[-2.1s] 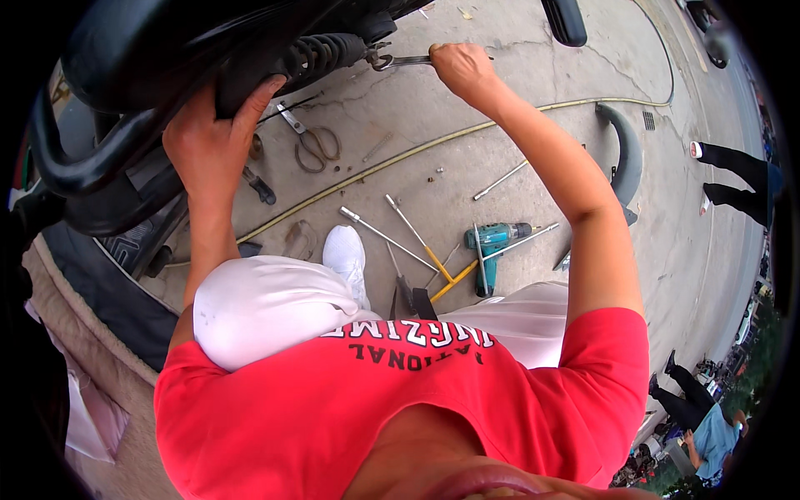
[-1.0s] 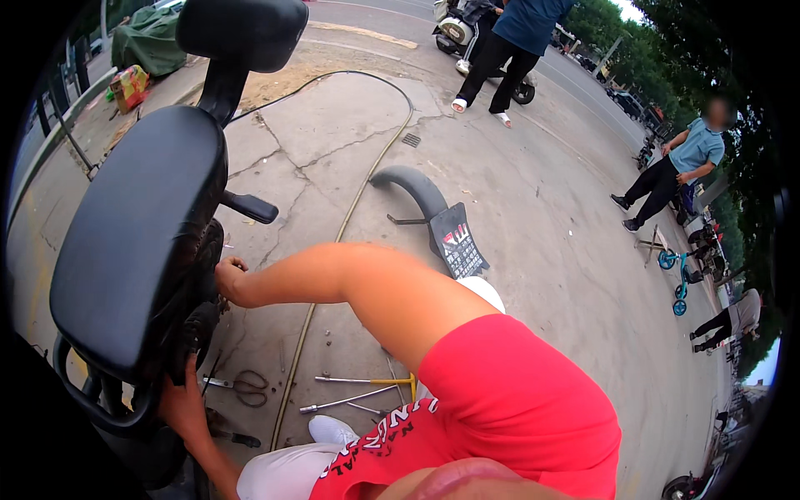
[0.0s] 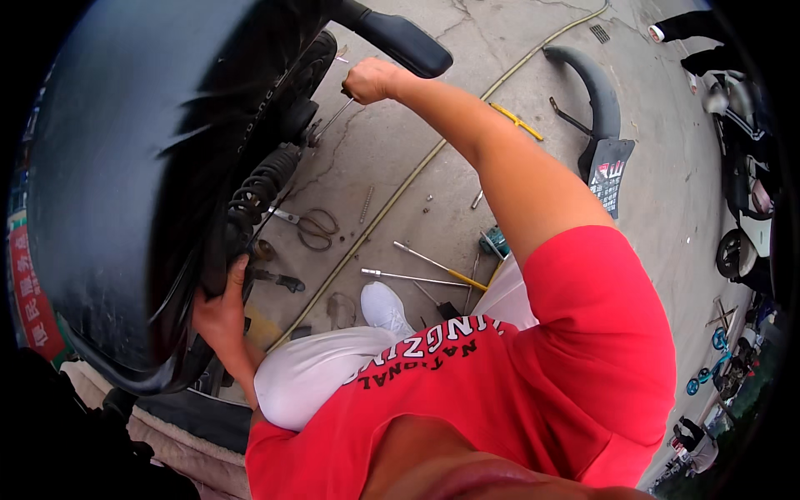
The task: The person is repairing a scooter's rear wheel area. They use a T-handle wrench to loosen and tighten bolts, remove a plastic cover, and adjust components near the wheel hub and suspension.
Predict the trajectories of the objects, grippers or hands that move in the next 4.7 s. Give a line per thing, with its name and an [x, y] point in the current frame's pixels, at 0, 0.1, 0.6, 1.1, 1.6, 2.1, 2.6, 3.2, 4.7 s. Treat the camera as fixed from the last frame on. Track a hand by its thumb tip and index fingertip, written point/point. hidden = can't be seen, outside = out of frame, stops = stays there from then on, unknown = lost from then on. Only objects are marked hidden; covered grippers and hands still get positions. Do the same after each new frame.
silver open-end wrench: [338, 114] [337, 112] [342, 113] [374, 126] [334, 120] [314, 134] [313, 122] [333, 112] [341, 106]
left hand: [239, 257]/[198, 248] [242, 256]/[199, 246] [247, 257]/[208, 248] [245, 244]/[211, 238] [244, 241]/[210, 240] [243, 240]/[210, 239] [242, 243]/[216, 230] [246, 250]/[212, 235] [255, 264]/[226, 249]
right hand: [352, 90]/[356, 88] [353, 92]/[359, 89] [355, 98]/[359, 96] [392, 122]/[394, 119] [357, 101]/[354, 103] [336, 118]/[336, 120] [333, 108]/[335, 103] [344, 86]/[347, 87] [358, 81]/[363, 81]

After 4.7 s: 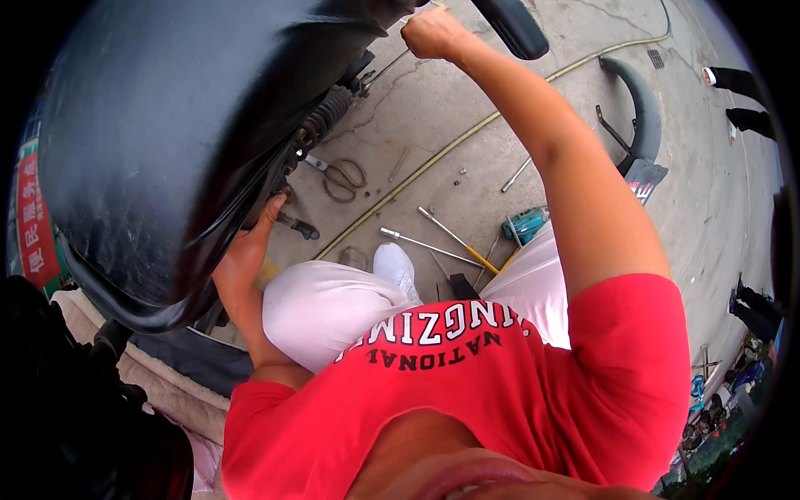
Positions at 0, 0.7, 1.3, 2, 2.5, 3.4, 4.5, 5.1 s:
silver open-end wrench: [395, 60] [425, 85] [393, 73] [383, 68] [390, 64] [388, 66] [391, 62] [505, 148]
left hand: [283, 194]/[253, 174] [277, 174]/[240, 152] [276, 173]/[242, 158] [279, 178]/[240, 157] [281, 181]/[256, 163] [268, 178]/[250, 163] [268, 184]/[252, 167] [331, 200]/[328, 181]
right hand: [418, 40]/[423, 42] [439, 88]/[451, 81] [424, 53]/[417, 54] [408, 50]/[416, 51] [412, 36]/[417, 40] [419, 37]/[420, 39] [422, 42]/[425, 44] [513, 159]/[519, 160]

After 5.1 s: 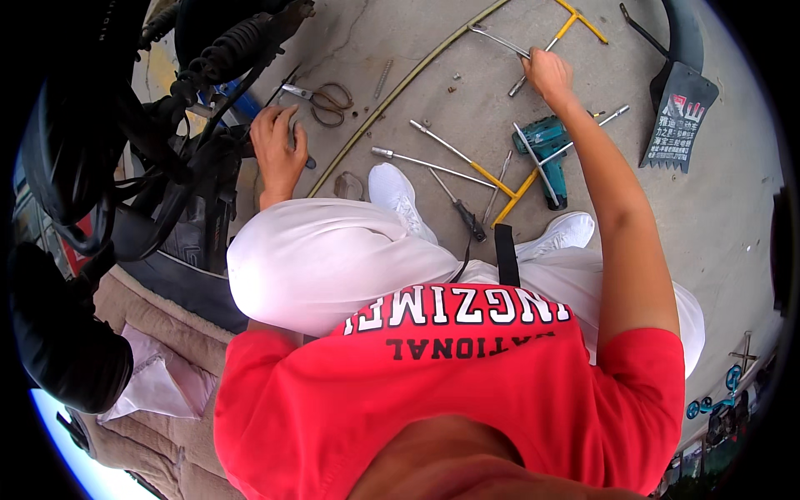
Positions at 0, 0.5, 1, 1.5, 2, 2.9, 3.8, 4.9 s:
silver open-end wrench: [510, 46] [527, 61] [518, 17] stops
thin brake rod with black cable: [281, 86] [310, 66] [284, 73] [278, 76] [266, 84] [265, 74] stops
thin metal coil spring: [382, 79] [382, 79] [382, 79] [382, 79] [382, 79] [382, 79] [382, 62] [386, 52]
small silver barrel pin: hidden hidden [282, 87] [281, 90] [345, 103] [415, 123] hidden [387, 65]
left hand: [292, 124]/[282, 106] [318, 69]/[310, 61] [285, 102]/[290, 96] [279, 101]/[287, 96] [268, 91]/[269, 91] [271, 70]/[268, 70] [385, 72]/[377, 71] [382, 52]/[388, 55]
right hand: [525, 60]/[534, 62] [488, 58]/[490, 52] [284, 77]/[281, 82] [278, 79]/[276, 82] [341, 97]/[341, 102] [418, 118]/[417, 123] [534, 134]/[550, 124] [402, 55]/[388, 47]

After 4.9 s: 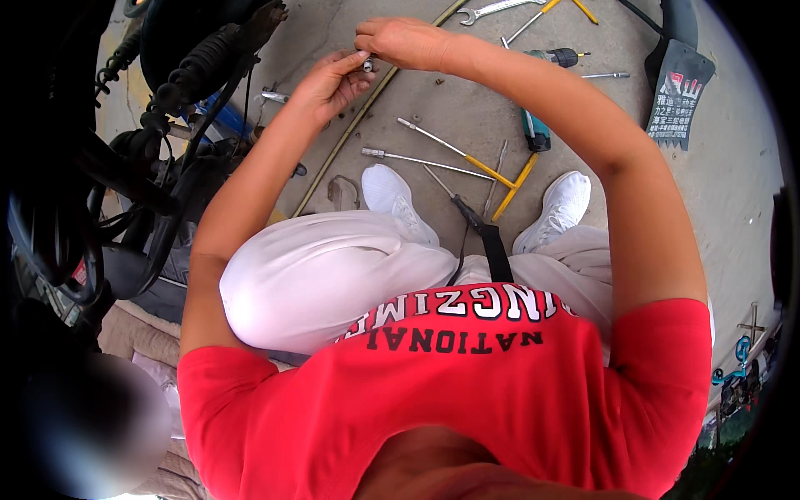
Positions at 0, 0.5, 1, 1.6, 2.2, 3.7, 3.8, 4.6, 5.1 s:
thin brake rod with black cable: [248, 95] [251, 69] [261, 59] [270, 49] hidden [261, 50] [262, 48] [264, 44] [265, 42]
thin metal coil spring: [365, 52] [337, 21] [296, 23] [289, 28] hidden hidden hidden hidden hidden
left hand: [360, 52]/[367, 55] [261, 59]/[266, 55] [256, 57]/[256, 52] [259, 52]/[265, 47] [264, 44]/[271, 41] [263, 44]/[275, 33] [263, 43]/[275, 31] [269, 42]/[273, 36] [269, 40]/[275, 34]
right hand: [382, 53]/[367, 46] [336, 11]/[337, 14] [315, 8]/[315, 7] [275, 40]/[278, 41] [360, 91]/[368, 91] [284, 20]/[288, 18] [284, 21]/[288, 19] [279, 26]/[277, 19] [281, 19]/[278, 11]

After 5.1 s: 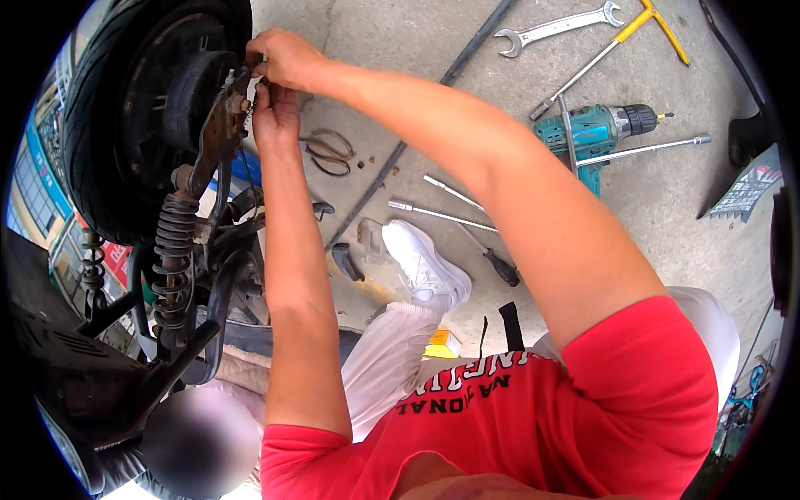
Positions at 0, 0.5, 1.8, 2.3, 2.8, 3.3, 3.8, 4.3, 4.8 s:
left hand: [257, 85]/[263, 71] [256, 86]/[264, 74] [257, 84]/[263, 71] [250, 87]/[260, 70] [234, 88]/[237, 72] [228, 92]/[230, 81] [243, 90]/[242, 74] [234, 98]/[236, 85] [244, 102]/[242, 90]
right hand: [259, 67]/[252, 58] [260, 72]/[253, 63] [260, 71]/[251, 63] [256, 74]/[240, 61] stops

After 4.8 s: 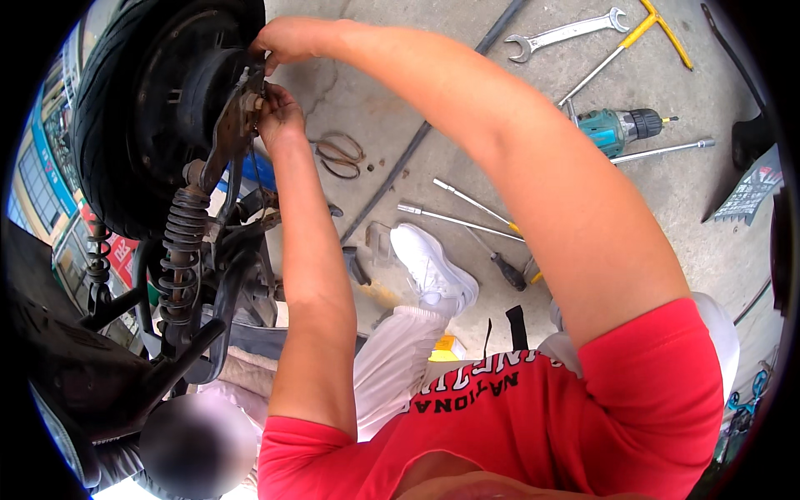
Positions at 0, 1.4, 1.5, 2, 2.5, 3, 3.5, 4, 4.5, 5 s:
thin brake rod with black cable: [264, 89] [264, 87] [264, 83] [270, 79] [269, 81] [271, 74] [264, 73] stops
small metal adjuster nut: hidden hidden hidden [489, 119] [489, 119] [489, 119] [468, 99] [277, 40] [266, 42] [266, 34]
left hand: [254, 100]/[253, 89] [256, 65]/[258, 72] [259, 60]/[261, 66] [252, 67]/[264, 59] [256, 68]/[261, 57] [252, 73]/[261, 76] [248, 75]/[262, 71] [241, 82]/[262, 68] [244, 84]/[261, 67] [247, 75]/[265, 56]
right hand: [269, 73]/[251, 62] [258, 51]/[264, 66] [265, 43]/[268, 59] [259, 51]/[266, 58] [261, 52]/[267, 60] [273, 43]/[281, 45] [491, 112]/[486, 104] [287, 46]/[276, 40] [265, 49]/[258, 53] [248, 39]/[268, 37]

